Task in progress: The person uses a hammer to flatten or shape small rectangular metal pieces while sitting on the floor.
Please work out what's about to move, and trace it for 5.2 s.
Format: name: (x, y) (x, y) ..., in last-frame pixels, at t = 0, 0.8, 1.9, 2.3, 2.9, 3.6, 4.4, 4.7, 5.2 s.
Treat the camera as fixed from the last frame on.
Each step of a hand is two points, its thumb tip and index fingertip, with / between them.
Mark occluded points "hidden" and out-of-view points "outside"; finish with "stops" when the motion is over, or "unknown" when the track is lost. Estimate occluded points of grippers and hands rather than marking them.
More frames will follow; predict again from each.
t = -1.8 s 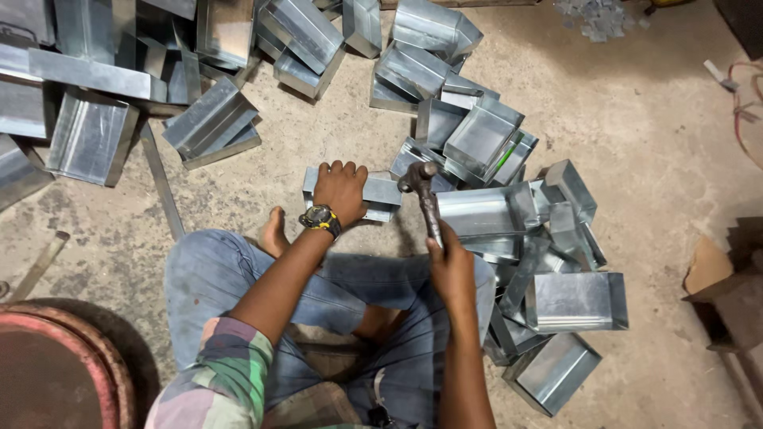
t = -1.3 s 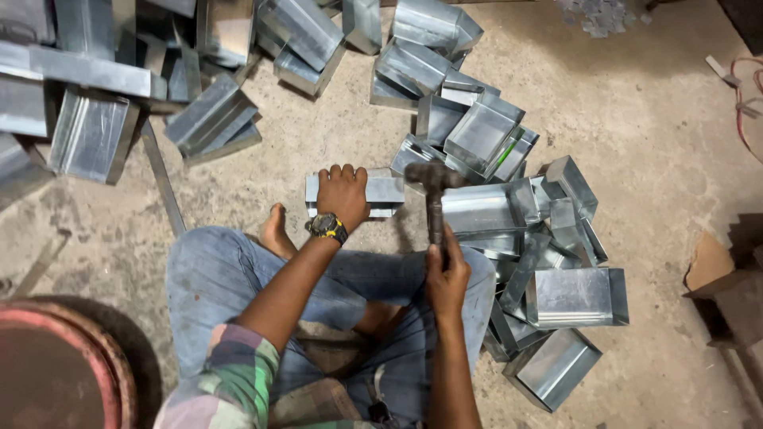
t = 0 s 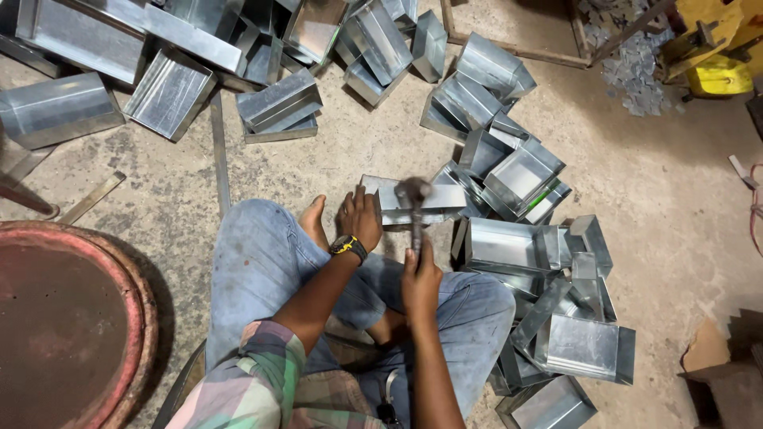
ball-peen hammer: (416, 217) (476, 213) (595, 242) (495, 214) (469, 225) (457, 189) (485, 218) (483, 237) (499, 223)
rectangular sheet-metal tray: (420, 199) (402, 198) (389, 197) (388, 197) (391, 199) (427, 208) (395, 203) (399, 200) (414, 196)
left hand: (377, 212)/(370, 194) (401, 182)/(404, 175) (391, 206)/(392, 184) (386, 193)/(393, 184) (390, 193)/(393, 184) (396, 219)/(390, 195) (394, 195)/(397, 186) (384, 195)/(387, 168) (373, 212)/(365, 193)
right hand: (413, 247)/(428, 233) (474, 256)/(488, 224) (531, 257)/(580, 255) (479, 262)/(500, 238) (452, 261)/(472, 239) (454, 241)/(468, 205) (468, 263)/(488, 241) (463, 272)/(485, 255) (461, 271)/(493, 250)

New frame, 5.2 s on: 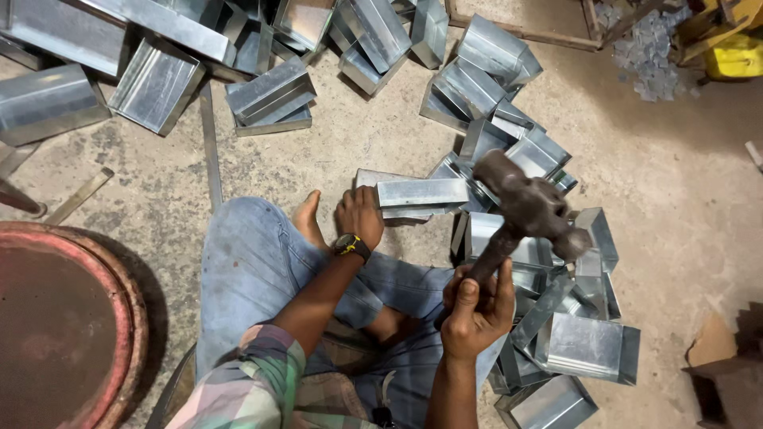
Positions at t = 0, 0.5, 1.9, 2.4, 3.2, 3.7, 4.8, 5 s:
ball-peen hammer: (510, 232) (450, 223) (460, 260) (436, 260) (437, 259) (436, 252) (443, 253) (449, 253)
rectangular sheet-metal tray: (469, 88) (469, 88) (469, 88) (469, 88) (454, 113) (395, 157) (406, 145) (426, 159)
rectangular sheet-metal tray: (444, 110) (444, 110) (444, 110) (444, 110) (448, 140) (391, 173) (404, 169) (404, 169)
left hand: (378, 212)/(370, 193) (382, 208)/(378, 196) (396, 5)/outside (420, 168)/(421, 143) (416, 141)/(422, 124) (354, 182)/(356, 183) (391, 155)/(399, 153) (398, 175)/(412, 171)
right hand: (468, 282)/(504, 260) (433, 270)/(449, 251) (442, 286)/(459, 274) (424, 286)/(441, 270) (427, 287)/(443, 269) (422, 286)/(440, 267) (435, 283)/(444, 265) (442, 282)/(452, 266)

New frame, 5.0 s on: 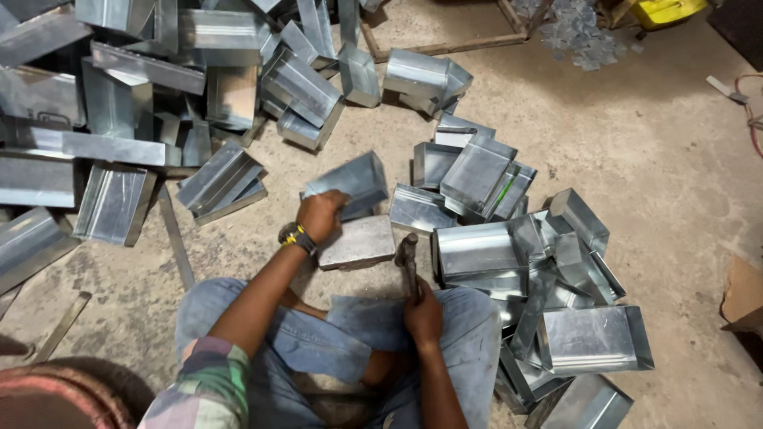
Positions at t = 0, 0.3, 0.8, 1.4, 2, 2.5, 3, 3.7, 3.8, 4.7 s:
ball-peen hammer: (410, 265) (419, 258) (456, 234) (411, 250) (422, 237) (425, 235) (432, 230) (420, 237) (424, 231) (449, 232)
rectangular sheet-metal tray: (346, 188) (347, 229) (354, 218) (348, 230) (347, 241) (355, 224) (346, 208) (343, 233) (344, 242) (348, 232)
left hand: (335, 210)/(347, 202) (355, 257)/(356, 253) (363, 218)/(346, 183) (359, 235)/(342, 194) (354, 231)/(343, 209) (371, 234)/(358, 201) (362, 223)/(349, 184) (362, 250)/(351, 208) (362, 260)/(352, 217) (352, 234)/(353, 215)
right hand: (412, 295)/(417, 276) (414, 288)/(424, 271) (437, 283)/(458, 259) (412, 284)/(422, 262) (420, 271)/(430, 249) (425, 274)/(436, 254) (425, 267)/(438, 246) (422, 280)/(433, 256) (421, 282)/(434, 260) (438, 277)/(452, 255)

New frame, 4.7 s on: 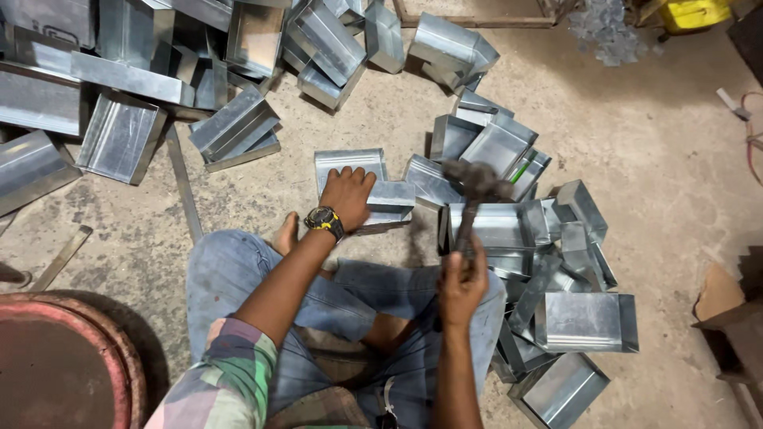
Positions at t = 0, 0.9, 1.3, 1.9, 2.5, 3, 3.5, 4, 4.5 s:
ball-peen hammer: (470, 211) (455, 210) (423, 215) (428, 217) (397, 212) (410, 202) (480, 208) (420, 203) (420, 207)
rectangular sheet-metal tray: (370, 199) (367, 199) (364, 201) (373, 199) (359, 195) (350, 200) (343, 205) (348, 203) (350, 201)
left hand: (365, 202)/(368, 183) (359, 196)/(362, 184) (363, 201)/(361, 184) (336, 215)/(321, 187) (334, 203)/(325, 172) (346, 191)/(351, 174) (344, 196)/(346, 185) (349, 198)/(353, 184) (350, 199)/(353, 181)
right hand: (454, 253)/(468, 234) (443, 248)/(455, 231) (425, 252)/(433, 238) (410, 250)/(423, 233) (395, 259)/(408, 233) (413, 243)/(427, 215) (464, 260)/(484, 231) (419, 234)/(432, 210) (414, 243)/(425, 217)

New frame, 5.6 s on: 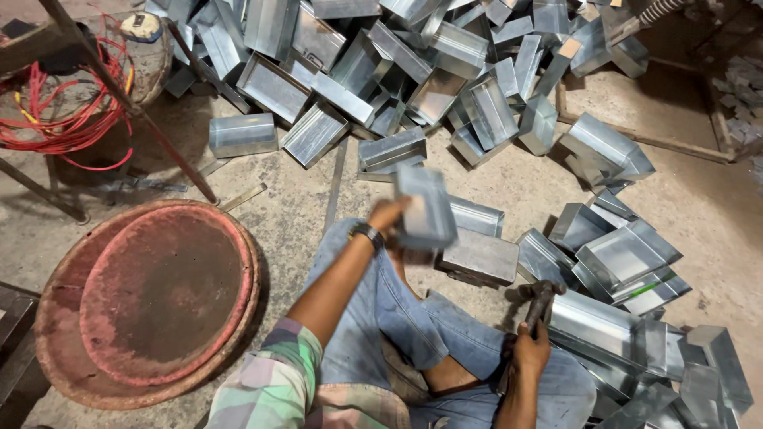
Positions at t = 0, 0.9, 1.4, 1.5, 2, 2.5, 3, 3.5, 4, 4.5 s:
ball-peen hammer: (535, 312) (523, 317) (513, 311) (509, 318) (518, 307) (613, 311) (535, 292) (566, 283) (539, 285) (579, 299)
rectangular sheet-metal tray: (424, 207) (280, 166) stops
rectangular sheet-metal tray: (475, 218) (475, 218) (475, 218) (466, 219) (499, 245) (498, 231) (496, 226) (484, 249) (490, 256) (498, 225)
left hand: (410, 195)/(404, 212) (396, 210)/(397, 191) (422, 242)/(422, 242) (423, 236)/(428, 233) (441, 263)/(444, 265) (497, 243)/(490, 211) (491, 246)/(493, 211) (471, 276)/(478, 231) (469, 236)/(474, 226) (495, 253)/(494, 206)
right hand: (522, 322)/(531, 313) (506, 331)/(526, 328) (497, 328)/(517, 324) (496, 329)/(515, 326) (509, 327)/(518, 323) (564, 343)/(601, 331) (517, 327)/(534, 312) (534, 314)/(562, 303) (524, 316)/(536, 307) (545, 326)/(563, 315)

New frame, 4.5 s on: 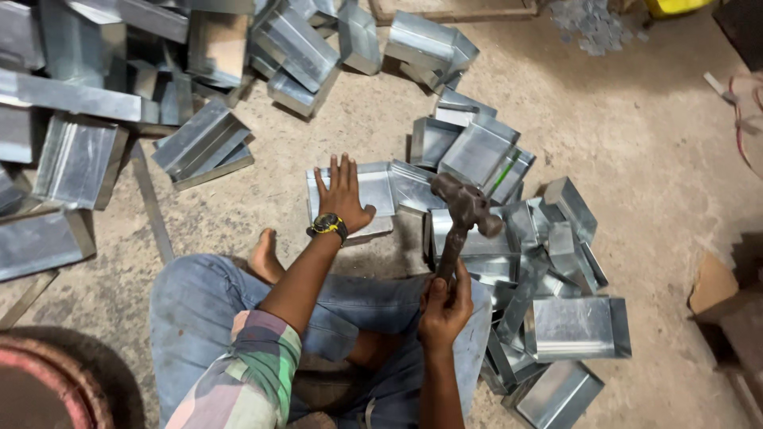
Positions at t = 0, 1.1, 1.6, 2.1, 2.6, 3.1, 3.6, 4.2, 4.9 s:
ball-peen hammer: (458, 232) (435, 215) (417, 228) (525, 242) (417, 211) (445, 217) (461, 222) (402, 216) (386, 219)
rectangular sheet-metal tray: (352, 194) (352, 220) (352, 212) (347, 211) (349, 215) (344, 210) (345, 211) (360, 208) (362, 209)
left hand: (371, 207)/(349, 157) (365, 243)/(353, 187) (341, 189)/(345, 190) (358, 220)/(350, 196) (363, 224)/(352, 198) (359, 218)/(342, 195) (347, 216)/(340, 188) (322, 224)/(311, 201) (322, 224)/(309, 198)
right hand: (437, 276)/(450, 254) (421, 259)/(442, 234) (419, 270)/(429, 249) (474, 283)/(492, 254) (425, 259)/(437, 234) (434, 267)/(446, 240) (448, 277)/(463, 252) (391, 264)/(407, 240) (381, 265)/(393, 244)

